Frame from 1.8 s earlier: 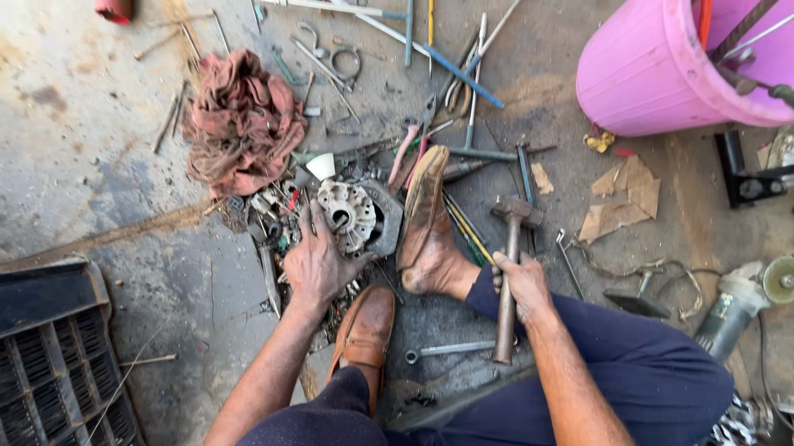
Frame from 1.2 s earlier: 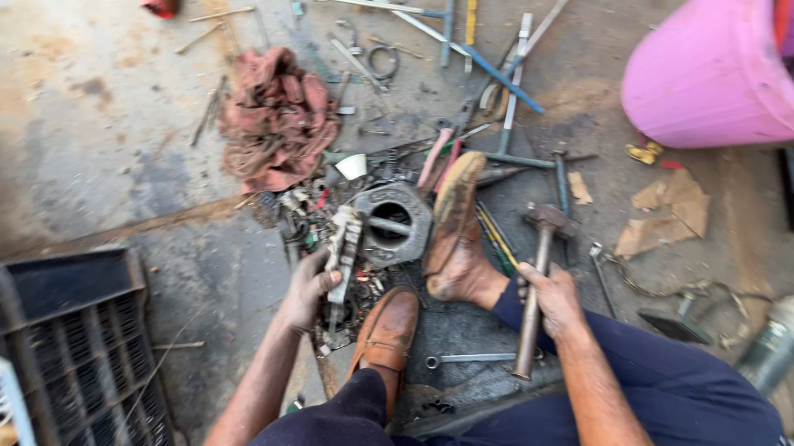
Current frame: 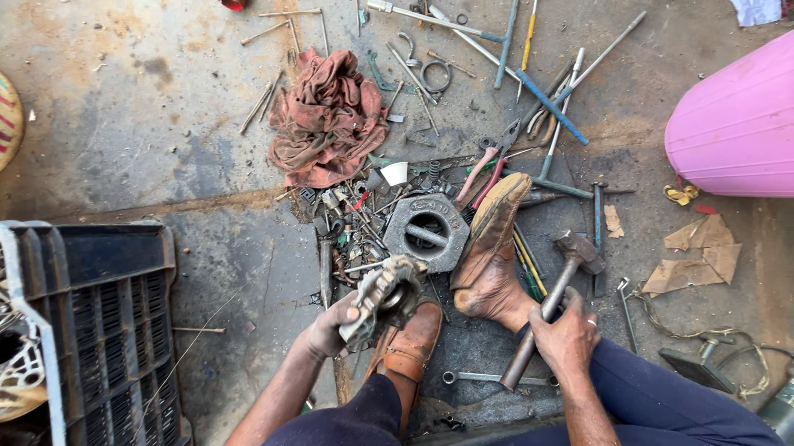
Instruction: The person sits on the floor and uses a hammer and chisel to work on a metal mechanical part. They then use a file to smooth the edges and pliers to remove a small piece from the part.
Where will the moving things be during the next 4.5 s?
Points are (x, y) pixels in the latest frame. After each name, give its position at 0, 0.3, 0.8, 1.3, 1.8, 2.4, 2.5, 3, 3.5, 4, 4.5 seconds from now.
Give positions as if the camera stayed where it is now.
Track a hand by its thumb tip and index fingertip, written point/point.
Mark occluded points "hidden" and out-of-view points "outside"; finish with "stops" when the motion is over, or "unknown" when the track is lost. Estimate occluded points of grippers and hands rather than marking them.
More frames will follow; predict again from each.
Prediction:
aluminium engine casing with long studs: (382, 299) (384, 302) (385, 310) (383, 310) (384, 310) (389, 313) (390, 311) (409, 295) (448, 290) (448, 295) (445, 302)
left hand: (351, 310)/(380, 306) (373, 321)/(378, 290) (356, 299)/(387, 307) (347, 294)/(390, 311) (348, 294)/(391, 311) (355, 297)/(393, 314) (356, 299)/(394, 315) (418, 339)/(390, 283) (404, 305)/(403, 281) (406, 307)/(411, 295) (414, 320)/(415, 304)
right hand: (533, 311)/(571, 287) (524, 307)/(559, 279) (421, 333)/(434, 290) (413, 351)/(423, 303) (413, 356)/(424, 308) (411, 345)/(418, 333) (413, 341)/(419, 333) (427, 340)/(413, 306) (485, 298)/(461, 282) (484, 305)/(458, 288) (470, 301)/(445, 291)

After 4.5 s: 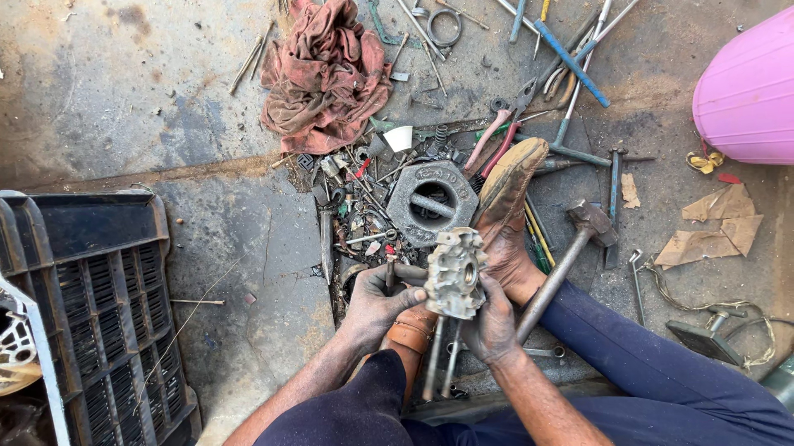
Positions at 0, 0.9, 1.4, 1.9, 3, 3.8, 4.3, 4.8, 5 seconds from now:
aluminium engine casing with long studs: (455, 274) (458, 272) (451, 276) (445, 305) (442, 306) (442, 290) (443, 287) (448, 292) (449, 300)
left hand: (424, 294)/(424, 277) (440, 298)/(442, 285) (444, 292)/(439, 278) (437, 292)/(440, 271) (444, 300)/(431, 274) (451, 306)/(432, 280) (454, 305)/(430, 281) (448, 294)/(436, 268) (444, 296)/(437, 269)
right hand: (482, 273)/(454, 262) (473, 277)/(439, 278) (460, 280)/(434, 292) (461, 309)/(405, 357) (488, 322)/(488, 302) (482, 299)/(487, 290) (481, 293)/(488, 289) (473, 315)/(480, 311) (478, 330)/(488, 333)

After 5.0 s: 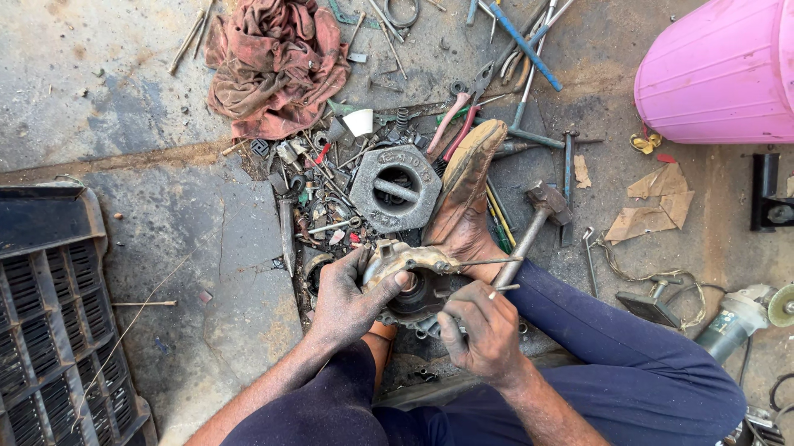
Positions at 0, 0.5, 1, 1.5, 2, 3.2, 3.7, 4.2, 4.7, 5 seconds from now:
aluminium engine casing with long studs: (411, 282) (407, 277) (412, 292) (412, 282) (414, 261) (394, 247) (398, 256) (397, 256) (415, 252) (426, 247)
square metal block with handle and string: (650, 304) (650, 304) (650, 304) (650, 304) (650, 304) (661, 285) (673, 433) (482, 381) (495, 347) (510, 321)
left hand: (406, 278)/(398, 253) (411, 290)/(394, 272) (405, 279)/(401, 262) (363, 242)/(383, 251) (353, 266)/(386, 233) (340, 216)/(392, 204) (327, 221)/(404, 194) (348, 233)/(412, 201) (379, 243)/(427, 217) (390, 236)/(435, 222)
right hand: (440, 310)/(450, 311) (444, 276)/(447, 262) (453, 273)/(446, 264) (454, 279)/(451, 254) (453, 270)/(447, 251) (657, 269)/(673, 271) (610, 327)/(637, 317) (485, 286)/(497, 281) (522, 274)/(535, 260) (537, 264)/(544, 250)

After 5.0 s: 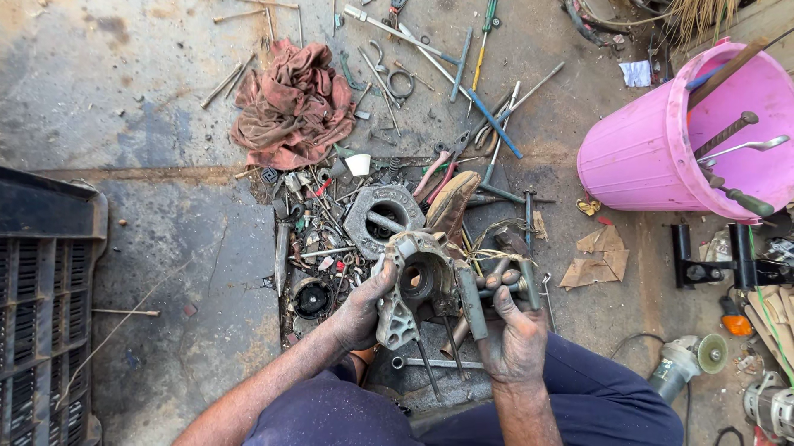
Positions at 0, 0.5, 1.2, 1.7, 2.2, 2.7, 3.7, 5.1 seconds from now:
aluminium engine casing with long studs: (414, 284) (412, 284) (403, 289) (402, 288) (401, 307) (402, 321) (394, 280) (403, 271)
square metal block with handle and string: (489, 297) (485, 291) (469, 290) (477, 288) (473, 276) (448, 277) (412, 367) (488, 312)
left hand: (388, 269)/(420, 266) (377, 261)/(420, 243) (372, 267)/(421, 251) (362, 267)/(417, 248) (368, 288)/(410, 291) (376, 275)/(420, 289) (358, 250)/(401, 256) (387, 264)/(401, 254)
right hand: (502, 290)/(507, 280) (512, 282)/(504, 274) (487, 292)/(494, 284) (503, 281)/(500, 272) (496, 276)/(501, 267) (471, 278)/(473, 269) (422, 376)/(419, 360) (495, 321)/(501, 314)

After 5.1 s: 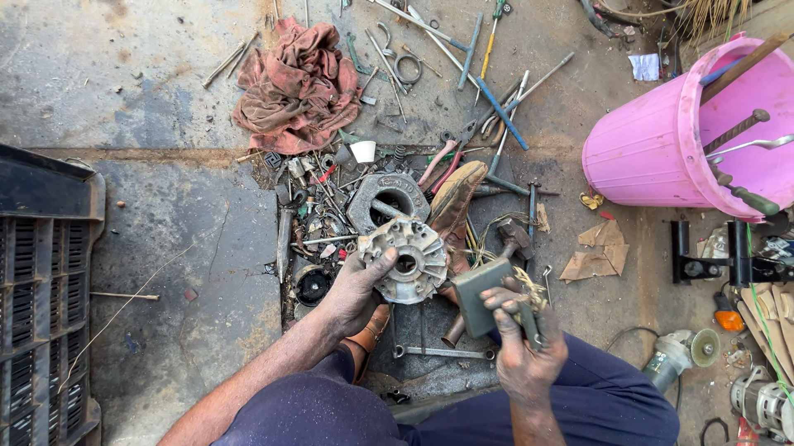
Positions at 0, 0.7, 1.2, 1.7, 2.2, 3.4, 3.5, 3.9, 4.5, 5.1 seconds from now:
aluminium engine casing with long studs: (404, 260) (420, 261) (420, 270) (411, 254) (415, 250) (403, 234) (402, 235) (341, 233) (407, 267) (407, 276)
square metal block with handle and string: (494, 301) (488, 276) (469, 249) (428, 275) (468, 284) (486, 289) (480, 292) (665, 295) (463, 270) (490, 260)
left hand: (390, 252)/(403, 243) (392, 255)/(414, 243) (393, 259)/(418, 250) (354, 238)/(410, 240) (401, 269)/(412, 248) (383, 249)/(400, 243) (400, 246)/(403, 244) (350, 244)/(342, 225) (417, 294)/(394, 273) (399, 289)/(402, 253)
right hand: (499, 311)/(505, 304) (501, 277)/(507, 273) (480, 252)/(483, 248) (432, 282)/(431, 265) (473, 287)/(477, 282) (520, 268)/(507, 262) (513, 269)/(500, 261) (695, 299)/(691, 297) (473, 273)/(471, 270) (509, 244)/(503, 242)

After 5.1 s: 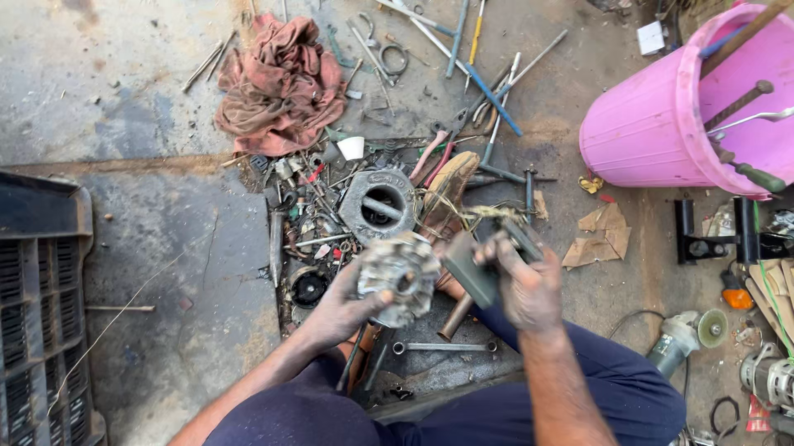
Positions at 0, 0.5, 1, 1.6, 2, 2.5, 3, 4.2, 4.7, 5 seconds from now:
aluminium engine casing with long studs: (399, 280) (369, 258) (366, 254) (342, 224) (333, 222) (362, 215) stops
metal-handled hammer: (462, 310) (462, 310) (462, 310) (462, 310) (572, 242) (551, 279) (533, 290) (504, 320) (503, 320) (505, 304)
square metal block with handle and string: (484, 264) (684, 276) (584, 308) (576, 258) (589, 297) stops
left hand: (391, 295)/(393, 256) (378, 282)/(371, 250) (378, 275)/(362, 256) (329, 244)/(335, 237) (322, 240)/(324, 231) (366, 247)/(366, 219) (339, 229)/(308, 200) (345, 225)/(329, 203) stops
right hand: (503, 245)/(497, 243) (704, 262)/(708, 262) (588, 280)/(589, 284) (561, 246)/(572, 244) (426, 330)/(423, 314) (416, 337)/(417, 320) (418, 335)/(419, 319) (405, 338)/(410, 319) stops

